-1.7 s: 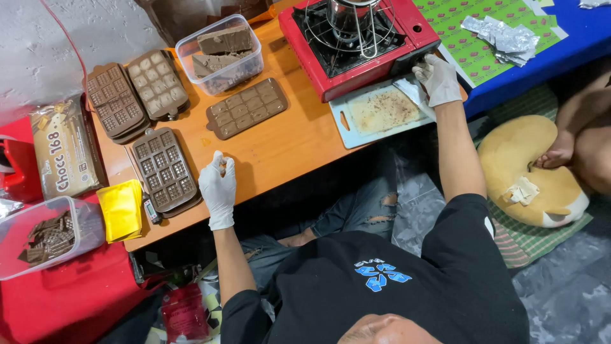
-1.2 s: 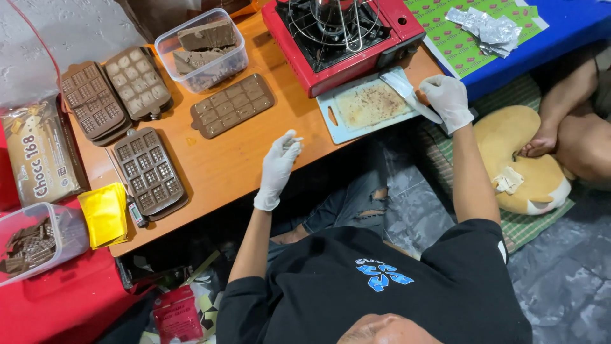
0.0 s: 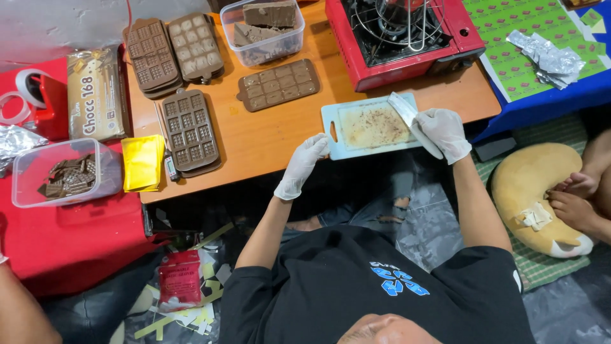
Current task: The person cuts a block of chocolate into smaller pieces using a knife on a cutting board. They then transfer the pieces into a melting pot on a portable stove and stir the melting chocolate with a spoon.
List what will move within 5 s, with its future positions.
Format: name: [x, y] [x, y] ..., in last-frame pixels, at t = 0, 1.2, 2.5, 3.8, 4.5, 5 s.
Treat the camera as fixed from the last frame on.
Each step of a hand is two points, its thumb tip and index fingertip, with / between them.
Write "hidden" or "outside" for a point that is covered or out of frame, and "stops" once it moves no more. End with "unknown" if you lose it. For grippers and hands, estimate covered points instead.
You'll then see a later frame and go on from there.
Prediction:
light blue cutting board: [373, 126] [297, 129] stops
white-handled knife: [413, 124] [333, 114] stops
chocolate block: [269, 15] [269, 15] [261, 9] [282, 121] [292, 125] [292, 127]
left hand: [327, 140]/[323, 135] [242, 141]/[225, 126] [243, 132]/[228, 115] [282, 136]/[255, 108] [290, 138]/[273, 119] [291, 141]/[273, 119]
right hand: [417, 115]/[419, 119] [322, 93]/[326, 82] [277, 14]/outside [298, 117]/[295, 113] [310, 135]/[304, 119] [362, 94]/[367, 87]

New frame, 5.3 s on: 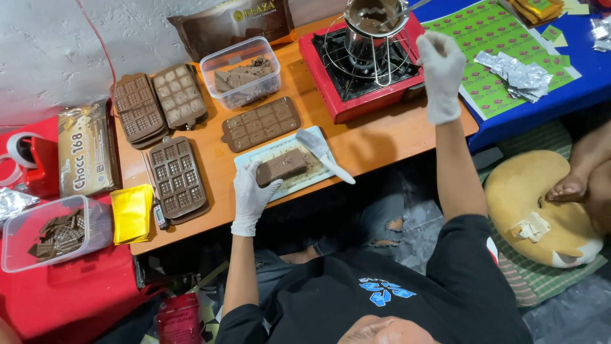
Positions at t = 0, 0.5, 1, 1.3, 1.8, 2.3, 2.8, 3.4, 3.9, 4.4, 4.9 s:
metal spoon: [412, 8] [394, 9] [403, 8] [405, 9] [407, 8] [406, 17] hidden hidden hidden hidden hidden
right hand: [417, 40]/[418, 40] outside/[434, 3] [412, 0]/[409, 3] [416, 6]/[413, 9] [418, 6]/[417, 8] [415, 15]/[413, 15] [418, 3]/[415, 11] [427, 1]/[428, 21] [454, 20]/[454, 12] [439, 1]/[428, 14] [426, 6]/outside

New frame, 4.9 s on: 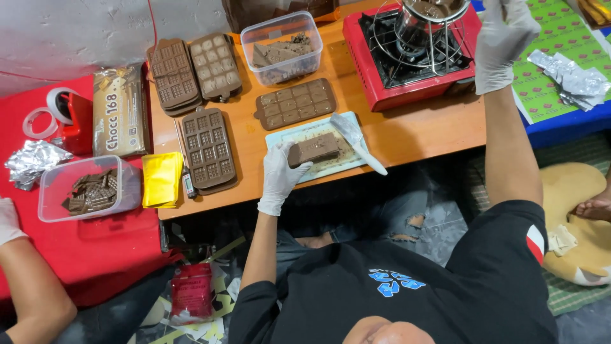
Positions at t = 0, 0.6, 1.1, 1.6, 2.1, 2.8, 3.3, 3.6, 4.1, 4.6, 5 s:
chocolate block: [313, 150] [314, 147] [315, 149] [316, 146] [315, 144] [319, 142] [324, 142] stops
metal spoon: hidden [451, 14] [313, 35] [316, 41] [313, 41] [313, 41] [313, 41] [313, 41] hidden hidden hidden
left hand: [310, 161]/[293, 139] [311, 160]/[294, 139] [314, 164]/[296, 141] [315, 161]/[298, 139] [315, 158]/[298, 135] [319, 156]/[302, 135] [329, 156]/[309, 138] [330, 157]/[313, 126] [327, 157]/[315, 131] stops
right hand: outside [476, 2]/outside [339, 34]/[336, 33] [331, 38]/[333, 40] [334, 96]/[342, 88] [361, 146]/[362, 130] [368, 150]/[363, 131] [356, 158]/[358, 146] [352, 155]/[361, 160] [350, 160]/[359, 164] [351, 166]/[358, 169]

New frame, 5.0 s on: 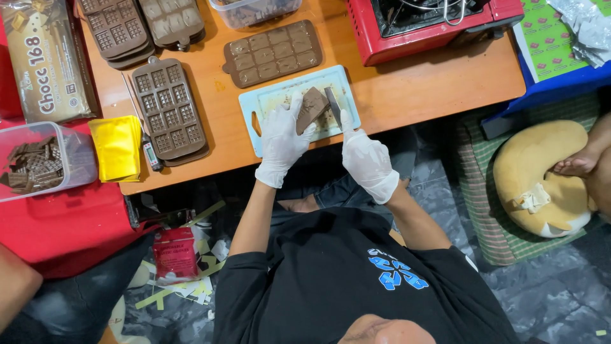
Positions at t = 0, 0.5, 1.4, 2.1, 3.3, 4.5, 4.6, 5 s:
white-handled knife: [340, 117] [339, 113] [339, 114] [339, 115] [348, 102] [333, 110] stops
right hand: [340, 140]/[348, 143] [348, 136]/[341, 111] [344, 132]/[351, 114] [344, 140]/[343, 116] [348, 127]/[357, 114] [332, 131]/[346, 133] [340, 132]/[342, 114] [333, 132]/[345, 128]

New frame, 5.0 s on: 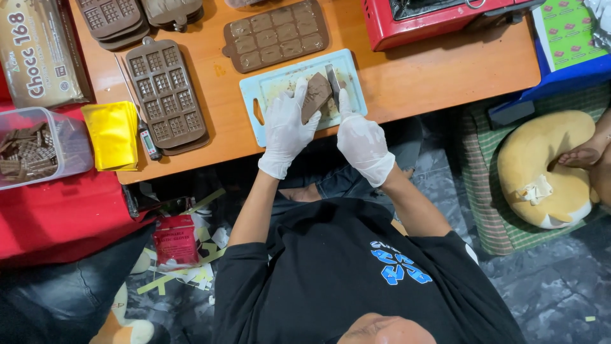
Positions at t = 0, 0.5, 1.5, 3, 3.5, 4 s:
white-handled knife: [339, 97] [342, 94] [339, 98] [337, 91] [336, 94] [350, 90]
right hand: [339, 122]/[351, 118] [347, 118]/[349, 96] [341, 120]/[352, 121] [345, 119]/[340, 87] [341, 115]/[337, 83] [355, 102]/[353, 75]

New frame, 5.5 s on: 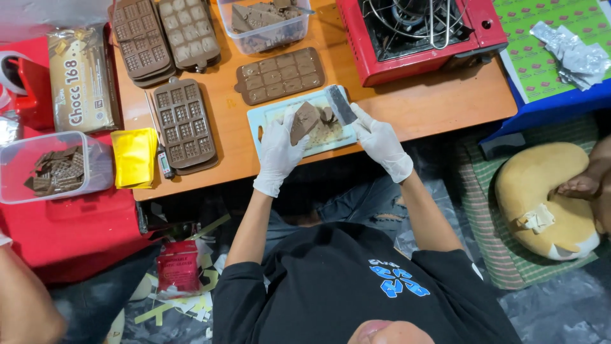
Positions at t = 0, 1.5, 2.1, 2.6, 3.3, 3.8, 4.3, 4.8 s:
white-handled knife: [349, 115] [327, 112] [322, 119] [320, 118] [321, 115] [322, 117] [319, 116] [323, 120]
right hand: [355, 127]/[352, 106] [329, 128]/[334, 111] [333, 134]/[325, 111] [336, 138]/[322, 113] [336, 137]/[323, 110] [335, 141]/[324, 114] [333, 138]/[323, 111] [335, 143]/[324, 116]

